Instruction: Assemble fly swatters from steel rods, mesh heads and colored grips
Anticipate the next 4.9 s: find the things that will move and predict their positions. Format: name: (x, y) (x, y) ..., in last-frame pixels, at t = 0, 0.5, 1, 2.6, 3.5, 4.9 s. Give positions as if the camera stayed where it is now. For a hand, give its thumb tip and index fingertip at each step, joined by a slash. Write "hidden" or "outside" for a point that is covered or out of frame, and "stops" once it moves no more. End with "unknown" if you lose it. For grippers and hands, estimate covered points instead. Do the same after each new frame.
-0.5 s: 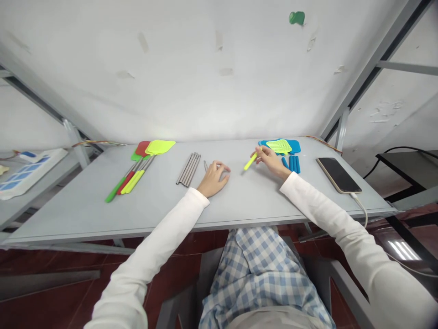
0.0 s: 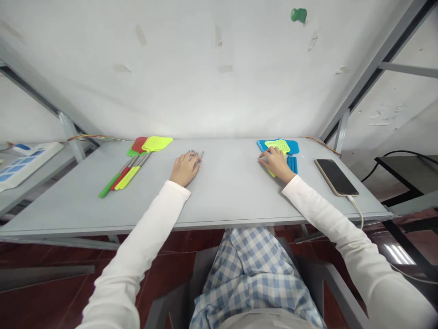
yellow grip: (271, 172) (279, 170) (280, 167) hidden (277, 166) (277, 166)
yellow mesh head: (159, 143) (159, 143) (159, 143) (266, 153) (260, 156) (264, 152)
steel rod: (144, 160) (144, 160) (146, 157) (229, 158) (225, 160) (224, 159)
yellow grip: (130, 178) (130, 178) (124, 182) (203, 160) (198, 161) (195, 161)
left hand: (198, 165)/(201, 161) (194, 166)/(197, 160) (152, 163)/(139, 160) (232, 160)/(234, 155) (240, 162)/(235, 162) (236, 160)/(233, 161)
right hand: (261, 160)/(260, 158) (269, 160)/(268, 160) (272, 158)/(270, 159) (269, 153)/(268, 148) unknown

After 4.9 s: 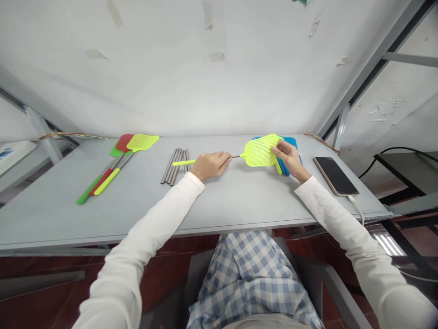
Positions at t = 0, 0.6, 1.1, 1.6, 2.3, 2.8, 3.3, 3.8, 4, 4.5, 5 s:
yellow mesh head: (261, 152) (263, 155) (281, 141) (293, 131) (267, 139) (266, 144) stops
steel rod: (218, 159) (221, 163) (212, 160) (189, 152) (183, 152) (204, 159) (249, 135) (242, 154) (245, 153) (252, 158) (252, 160)
yellow grip: (183, 163) (189, 168) (175, 166) (157, 163) (152, 166) (169, 164) (219, 148) (212, 148) (212, 148) (221, 152) (223, 155)
left hand: (230, 160)/(228, 160) (240, 165)/(234, 164) (221, 159)/(220, 160) (203, 149)/(202, 149) (195, 148)/(195, 144) (215, 159)/(216, 149) (213, 155)/(212, 149) (200, 148)/(202, 148) (199, 148)/(201, 148) (209, 151)/(212, 152) (211, 155)/(215, 156)
right hand: (270, 150)/(268, 150) (263, 157)/(261, 154) (286, 142)/(287, 141) (295, 133)/(298, 125) (266, 133)/(264, 134) (221, 158)/(223, 161) (264, 127)/(260, 135) (264, 134)/(260, 143) (266, 131)/(263, 142) (263, 137)/(263, 141) (256, 140)/(256, 144)

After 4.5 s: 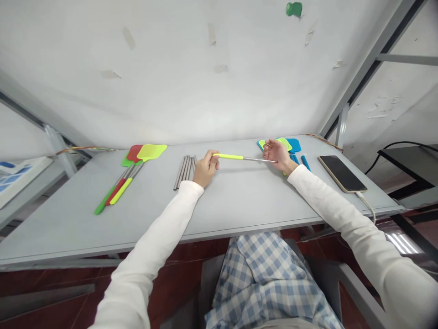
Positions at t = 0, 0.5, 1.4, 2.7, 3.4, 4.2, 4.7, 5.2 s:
steel rod: (259, 160) (259, 162) (252, 139) (266, 154) (256, 166) (244, 172) (232, 169) (209, 177)
yellow grip: (229, 156) (231, 158) (229, 150) (247, 170) (249, 163) (251, 155) (266, 163) (272, 163)
left hand: (218, 156)/(220, 157) (220, 159)/(223, 160) (222, 157)/(219, 160) (245, 176)/(237, 184) unknown
right hand: (268, 139)/(268, 144) (262, 142)/(262, 147) (268, 140)/(262, 145) (276, 134)/(278, 149) (256, 141)/(259, 145) (250, 150)/(250, 155) (264, 163)/(267, 159) (265, 164)/(258, 164)

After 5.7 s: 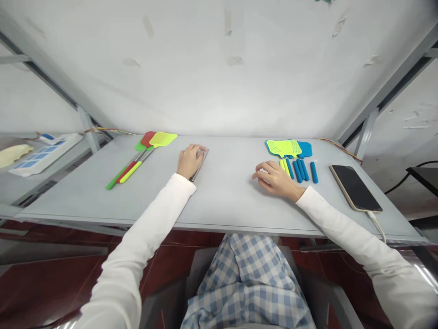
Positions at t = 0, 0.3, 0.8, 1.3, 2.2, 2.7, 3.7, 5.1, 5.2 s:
yellow mesh head: (163, 139) (163, 139) (173, 139) (264, 160) (268, 170) (262, 162) (273, 144) (284, 142) (283, 143)
steel rod: (147, 154) (147, 154) (155, 157) (228, 159) (228, 164) (224, 162) (229, 156) (221, 164) (221, 163)
yellow grip: (131, 172) (131, 172) (140, 174) (194, 158) (198, 162) (194, 161) (189, 166) (154, 185) (153, 189)
left hand: (199, 153)/(204, 152) (168, 156)/(161, 148) (160, 153)/(158, 149) (231, 161)/(241, 159) (241, 165)/(241, 165) (238, 162)/(237, 163) (232, 157)/(233, 157) (230, 164)/(226, 167) (230, 166)/(226, 168)
right hand: (259, 177)/(253, 179) (259, 178)/(252, 179) (260, 176)/(253, 178) (281, 148)/(271, 149) (270, 158)/(260, 159) (260, 171)/(263, 143) (291, 145)/(283, 148) (310, 132)/(305, 136) (310, 134)/(304, 136)

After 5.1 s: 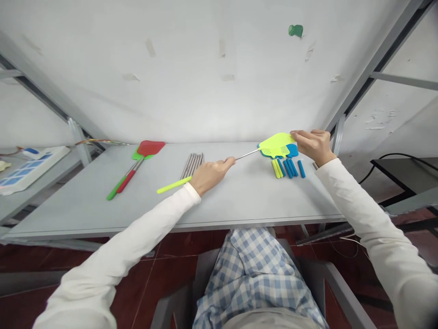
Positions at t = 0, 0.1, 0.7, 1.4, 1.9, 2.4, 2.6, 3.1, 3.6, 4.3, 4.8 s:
yellow mesh head: (276, 143) (276, 144) (276, 131) (293, 133) (278, 146) stops
steel rod: (226, 164) (225, 164) (221, 156) (205, 159) (222, 155) (239, 161) (248, 159) (266, 143) (258, 150) (281, 147) (238, 171)
yellow grip: (174, 185) (173, 188) (177, 173) (179, 209) (211, 208) (225, 206) (235, 204) (241, 165) (247, 164) (234, 183) (221, 165)
left hand: (232, 165)/(227, 168) (232, 167)/(227, 170) (250, 152)/(244, 150) (216, 146)/(205, 163) (229, 139)/(229, 147) (245, 148)/(246, 152) (256, 142)/(252, 150) (243, 168)/(242, 174) (248, 165)/(249, 171) (237, 176)/(233, 187) (223, 172)/(225, 165)
right hand: (295, 135)/(291, 139) (295, 137)/(291, 139) (287, 117)/(282, 118) (293, 119)/(298, 131) (270, 137)/(276, 140) (265, 125)/(261, 137) (251, 128)/(250, 142) (287, 114)/(282, 127) (266, 138)/(257, 141) (286, 130)/(290, 140) (240, 165)/(242, 161)

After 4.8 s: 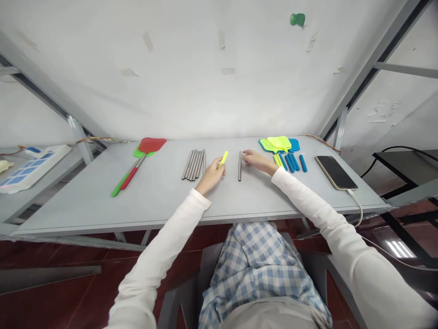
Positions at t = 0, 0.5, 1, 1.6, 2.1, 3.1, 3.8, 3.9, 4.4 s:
steel rod: (240, 165) (225, 161) (211, 158) (207, 164) stops
yellow grip: (223, 160) (247, 160) (270, 156) hidden hidden hidden hidden hidden hidden
red fly swatter: (139, 163) (139, 163) (139, 163) (140, 166) (154, 164) (243, 157) (225, 156) (228, 158) (232, 155)
left hand: (225, 167)/(227, 160) (245, 167)/(246, 159) (215, 170)/(219, 164) (139, 171)/(134, 170) (157, 170)/(151, 168) (252, 158)/(249, 154) (236, 155)/(236, 155) (236, 157)/(236, 158) (239, 154)/(240, 154)
right hand: (242, 160)/(244, 156) (249, 154)/(251, 151) (270, 157)/(267, 155) (268, 154)/(266, 154) (266, 157)/(263, 158) (279, 140)/(274, 142) (274, 155)/(264, 158) (275, 152)/(263, 150) (274, 150)/(267, 153)

